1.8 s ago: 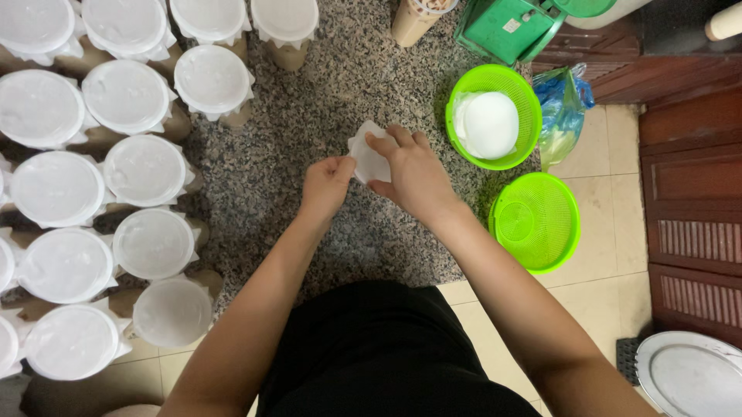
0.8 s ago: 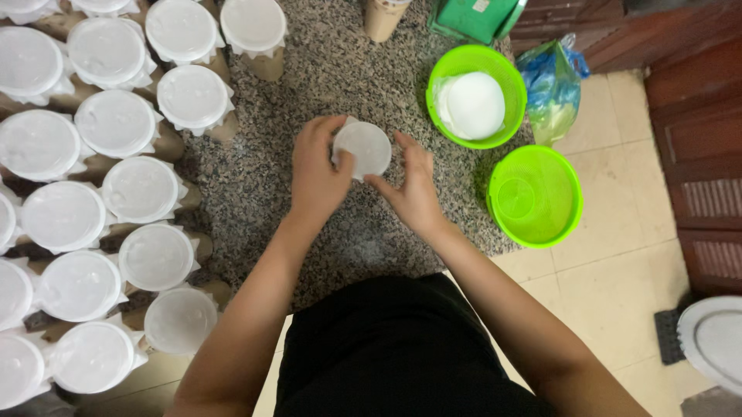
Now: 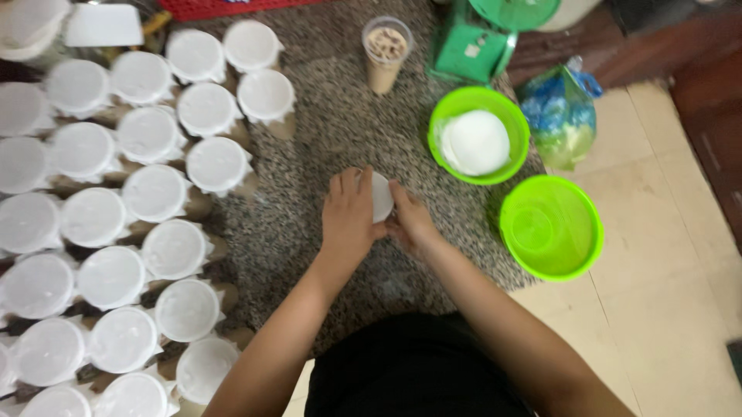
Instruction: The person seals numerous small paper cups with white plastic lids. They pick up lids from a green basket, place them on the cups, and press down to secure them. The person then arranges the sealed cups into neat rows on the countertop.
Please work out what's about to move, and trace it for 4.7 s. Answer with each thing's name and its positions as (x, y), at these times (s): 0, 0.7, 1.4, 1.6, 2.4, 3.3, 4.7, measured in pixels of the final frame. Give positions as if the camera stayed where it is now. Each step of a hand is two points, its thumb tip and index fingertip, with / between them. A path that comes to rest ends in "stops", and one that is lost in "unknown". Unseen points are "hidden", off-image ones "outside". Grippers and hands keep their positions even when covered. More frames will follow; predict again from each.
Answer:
milk tea cup with white-lined lid: (371, 198) (264, 141) (270, 144) stops
left hand: (379, 234)/(367, 169) (279, 167)/(242, 101) (344, 241)/(317, 203) (308, 302)/(289, 269) outside outside outside
right hand: (395, 183)/(381, 190) (333, 192)/(325, 188) (351, 258)/(333, 255) (307, 303)/(275, 276) outside outside outside

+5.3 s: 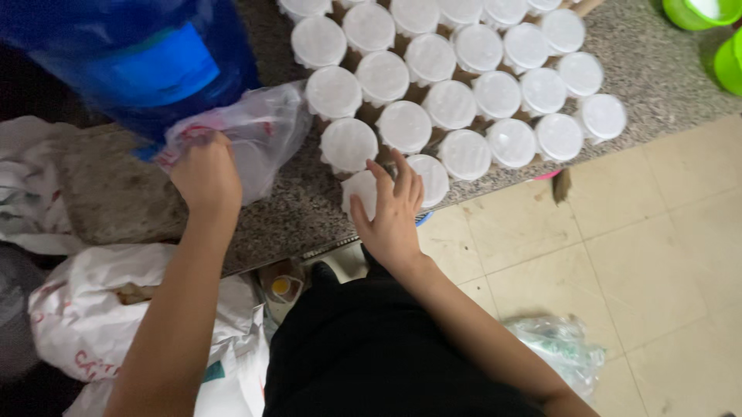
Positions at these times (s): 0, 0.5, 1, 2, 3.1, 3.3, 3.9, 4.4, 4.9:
milk tea cup with toppings: outside outside outside outside outside outside outside outside (727, 22)
clear plastic lid: hidden (337, 186) (571, 209) outside outside outside outside outside outside
left hand: (219, 144)/(220, 147) (315, 173)/(303, 158) (575, 244)/(586, 224) outside outside outside outside outside (728, 41)/(717, 3)
right hand: (355, 199)/(371, 161) (382, 202)/(376, 181) (595, 205)/(536, 195) outside outside outside outside outside outside

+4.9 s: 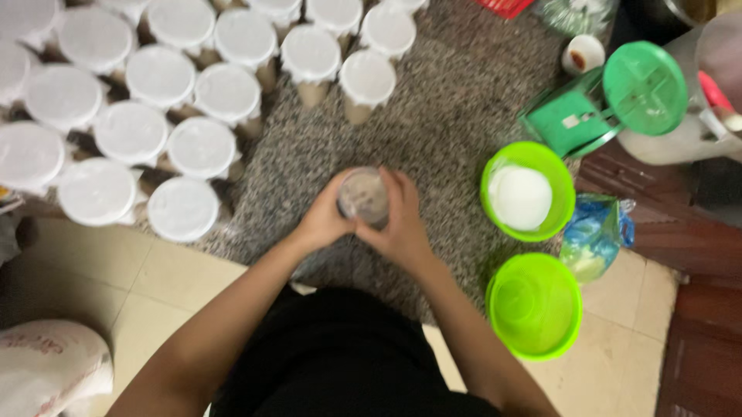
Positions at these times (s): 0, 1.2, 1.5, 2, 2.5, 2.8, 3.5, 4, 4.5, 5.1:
clear plastic lid: (368, 197) (589, 291) (604, 301) (611, 302) (527, 251) (412, 209) (373, 198) (372, 192) stops
round white paper liner: hidden (526, 200) (526, 200) (547, 205) (412, 224) (375, 208) (372, 196) stops
left hand: (362, 220)/(360, 171) (524, 224)/(532, 225) (498, 205)/(493, 205) (537, 211)/(532, 210) (381, 208)/(381, 207) (345, 198)/(343, 197) (346, 188)/(349, 196) (346, 188)/(349, 200) (348, 191)/(353, 201) (353, 190)/(360, 202)
right hand: (357, 225)/(384, 170) (624, 305)/(580, 275) (639, 314)/(592, 284) (648, 315)/(590, 276) (560, 250)/(532, 218) (389, 235)/(437, 186) (360, 225)/(379, 172) (361, 224)/(374, 173) (361, 219)/(375, 170) (354, 211)/(373, 172)

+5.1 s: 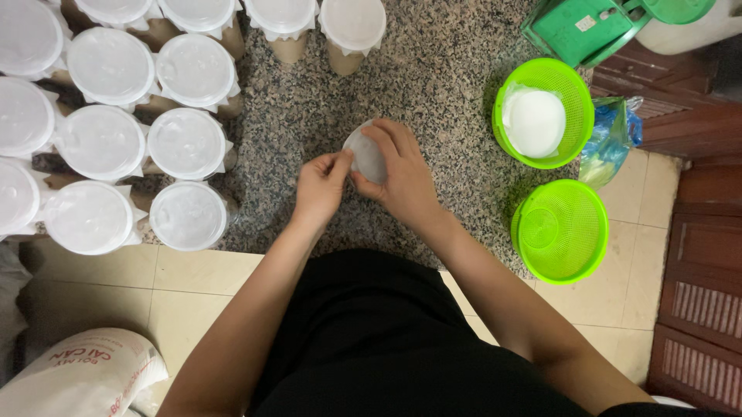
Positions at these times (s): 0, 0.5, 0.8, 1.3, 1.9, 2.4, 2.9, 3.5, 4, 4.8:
milk tea cup with toppings: (369, 154) (369, 154) (369, 154) (369, 154) (395, 168) (393, 167) (383, 167) (385, 164) (379, 163) (374, 159)
clear plastic lid: (371, 152) (372, 153) (374, 156) (380, 164) (399, 169) (397, 168) (386, 169) (387, 163) (380, 163) (374, 157)
round white paper liner: (369, 152) (371, 153) (373, 156) (380, 163) (399, 169) (397, 168) (386, 169) (387, 163) (380, 163) (374, 157)
left hand: (347, 151)/(356, 162) (351, 148)/(358, 167) (352, 143)/(360, 160) (348, 145)/(339, 142) (410, 198)/(391, 134) (407, 199)/(387, 132) (410, 198)/(353, 123) (409, 197)/(361, 130) (402, 187)/(370, 138) (374, 188)/(356, 140)
right hand: (354, 176)/(367, 130) (355, 175)/(365, 132) (355, 173)/(365, 133) (378, 188)/(416, 139) (420, 170)/(420, 151) (406, 135)/(399, 123) (411, 132)/(387, 126) (428, 145)/(399, 126) (418, 145)/(394, 132) (357, 193)/(410, 136)

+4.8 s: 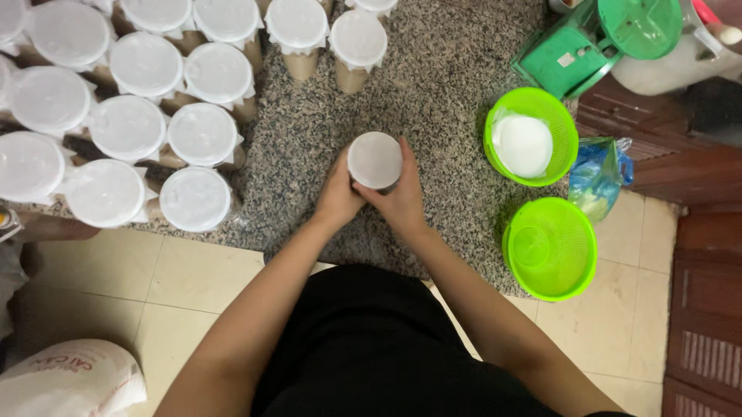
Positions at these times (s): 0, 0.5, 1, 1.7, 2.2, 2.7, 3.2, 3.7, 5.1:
milk tea cup with toppings: (374, 162) (355, 147) (292, 100) (278, 86) stops
clear plastic lid: (374, 160) (354, 144) (290, 97) (276, 84) stops
round white paper liner: (374, 160) (354, 144) (290, 97) (276, 84) stops
left hand: (373, 188)/(359, 144) (328, 215)/(281, 152) (318, 217)/(279, 153) unknown
right hand: (357, 188)/(406, 140) (335, 170)/(362, 136) (271, 122)/(296, 90) (280, 113)/(288, 89) (299, 100)/(316, 69) (372, 48)/(381, 38) (390, 45)/(392, 51) (392, 5)/(398, 11) outside

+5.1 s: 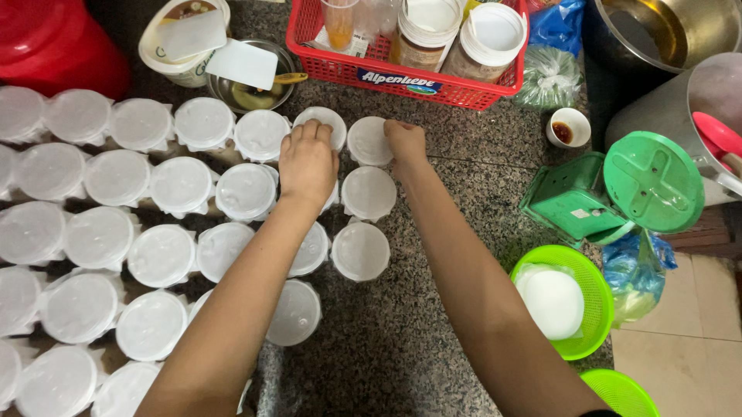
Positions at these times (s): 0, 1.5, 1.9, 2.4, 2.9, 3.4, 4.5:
left hand: (332, 154)/(328, 132) (228, 230)/(200, 197) (235, 224)/(215, 190) (240, 220)/(219, 185) (194, 168)/(183, 143) (181, 168)/(179, 145) (175, 234)/(172, 220)
right hand: (386, 125)/(384, 123) (220, 166)/(235, 129) (228, 151)/(246, 127) (246, 123)/(247, 118) (219, 193)/(218, 171) (225, 230)/(229, 207) (215, 296)/(223, 265)

